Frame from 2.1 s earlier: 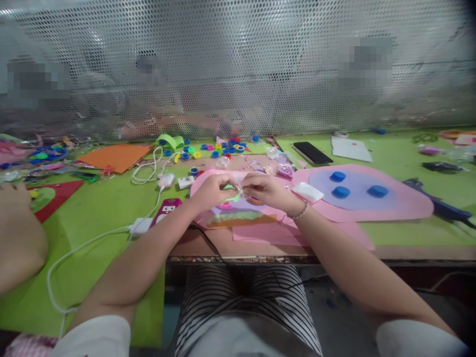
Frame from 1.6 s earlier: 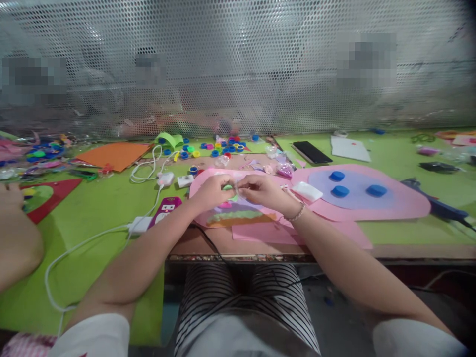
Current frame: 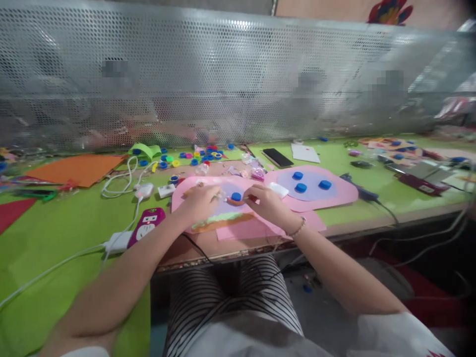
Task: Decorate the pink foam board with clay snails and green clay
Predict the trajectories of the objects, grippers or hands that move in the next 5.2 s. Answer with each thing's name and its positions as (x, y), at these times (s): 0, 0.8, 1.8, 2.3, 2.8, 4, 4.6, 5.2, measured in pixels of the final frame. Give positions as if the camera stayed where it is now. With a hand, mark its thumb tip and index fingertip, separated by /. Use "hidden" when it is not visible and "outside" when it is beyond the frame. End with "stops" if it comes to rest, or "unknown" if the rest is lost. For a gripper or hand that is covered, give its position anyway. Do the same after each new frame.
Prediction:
small clear bag of light green clay: (219, 197) (207, 236) (212, 239) hidden hidden hidden hidden (209, 238)
left hand: (213, 199)/(221, 198) (225, 221)/(228, 218) (228, 219)/(235, 213) (234, 227)/(234, 216) (237, 223)/(236, 211) (234, 223)/(231, 218) (237, 223)/(239, 217) (228, 218)/(230, 216)
right hand: (243, 199)/(242, 201) (245, 214)/(230, 210) (246, 217)/(241, 212) (237, 234)/(239, 225) (247, 226)/(244, 222) (250, 224)/(243, 214) (250, 226)/(243, 214) (248, 228)/(245, 219)

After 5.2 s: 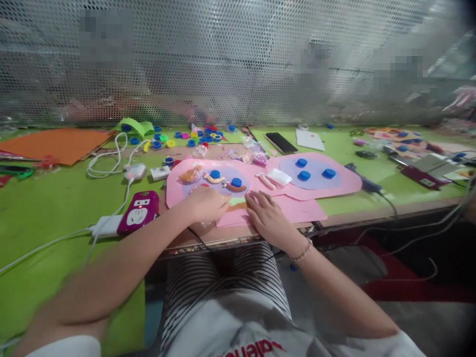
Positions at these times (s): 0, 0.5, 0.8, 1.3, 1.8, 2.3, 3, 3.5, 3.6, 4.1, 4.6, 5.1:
left hand: (227, 204)/(229, 202) (227, 206)/(223, 211) (228, 207)/(221, 212) (226, 207)/(222, 212) (227, 203)/(228, 201) (227, 207)/(232, 201) (227, 206)/(232, 202) (228, 206)/(232, 202) (228, 206)/(231, 202) (231, 208)/(235, 203) stops
right hand: (248, 214)/(244, 206) (244, 213)/(237, 196) (239, 216)/(233, 201) (243, 214)/(242, 198) (246, 214)/(250, 199) (246, 212)/(247, 195) (246, 211)/(247, 196) (246, 213)/(242, 201) (245, 214)/(242, 205) (243, 215)/(240, 198) (242, 210)/(239, 198) (251, 207)/(243, 196)

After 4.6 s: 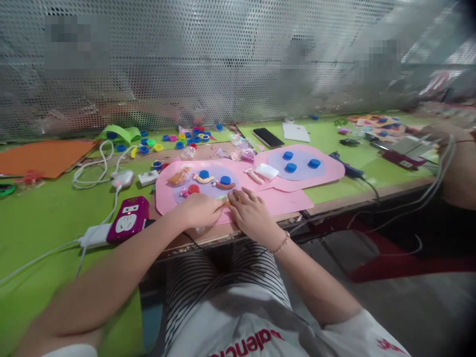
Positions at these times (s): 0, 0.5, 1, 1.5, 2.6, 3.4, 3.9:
small clear bag of light green clay: (200, 229) (202, 226) (204, 229) (210, 226) (205, 228) (199, 225) (199, 222)
left hand: (222, 207)/(224, 205) (220, 206)/(223, 203) (225, 205)/(229, 198) (225, 205)/(226, 200) (222, 207)/(222, 201) (218, 205)/(213, 207) (216, 203)/(215, 207)
right hand: (231, 207)/(228, 196) (240, 203)/(233, 193) (236, 203)/(232, 195) (234, 206)/(230, 195) stops

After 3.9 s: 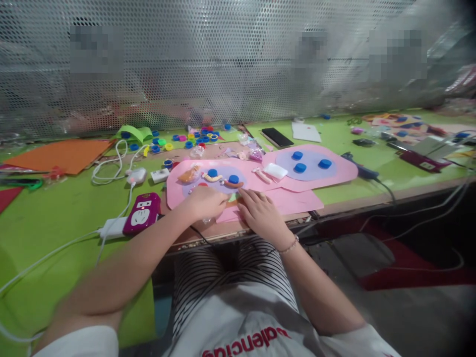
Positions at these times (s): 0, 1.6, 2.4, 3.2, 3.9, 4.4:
small clear bag of light green clay: (207, 219) (194, 200) (189, 213) (193, 215) (196, 218) (192, 205)
left hand: (224, 200)/(223, 205) (209, 178)/(212, 181) (199, 206)/(197, 211) unknown
right hand: (240, 206)/(238, 191) (240, 208)/(237, 194) (226, 210)/(221, 200) (227, 208)/(222, 197) (226, 210)/(220, 197) (225, 210)/(225, 197)

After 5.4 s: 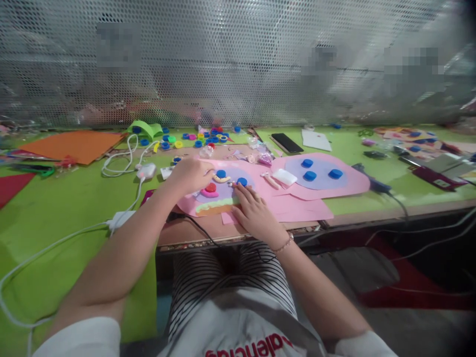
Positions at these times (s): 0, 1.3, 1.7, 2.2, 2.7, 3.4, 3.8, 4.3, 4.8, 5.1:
left hand: (210, 171)/(211, 174) (222, 181)/(222, 183) (219, 183)/(220, 185) (218, 184)/(215, 188) (218, 185)/(215, 188) (219, 184)/(217, 188) (219, 184)/(217, 188) (218, 182)/(215, 187) (220, 181)/(218, 184) (219, 176)/(215, 176)
right hand: (233, 208)/(234, 189) (235, 209)/(232, 195) (263, 192)/(261, 180) (268, 188)/(263, 178) (269, 188)/(262, 182) (269, 188)/(262, 180) (268, 189)/(260, 180) (330, 179)/(329, 159) (282, 223)/(271, 209) (235, 217)/(227, 200)

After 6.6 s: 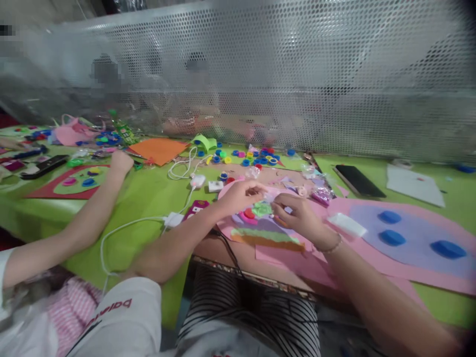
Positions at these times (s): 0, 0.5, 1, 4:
small clear bag of light green clay: (263, 206) (270, 183) (275, 163) (275, 163)
left hand: (264, 198)/(267, 194) (246, 169)/(235, 158) (248, 178)/(231, 188) (114, 160)/(122, 162)
right hand: (274, 204)/(280, 216) (290, 191)/(294, 177) (278, 213)/(292, 221) (276, 217)/(286, 233)

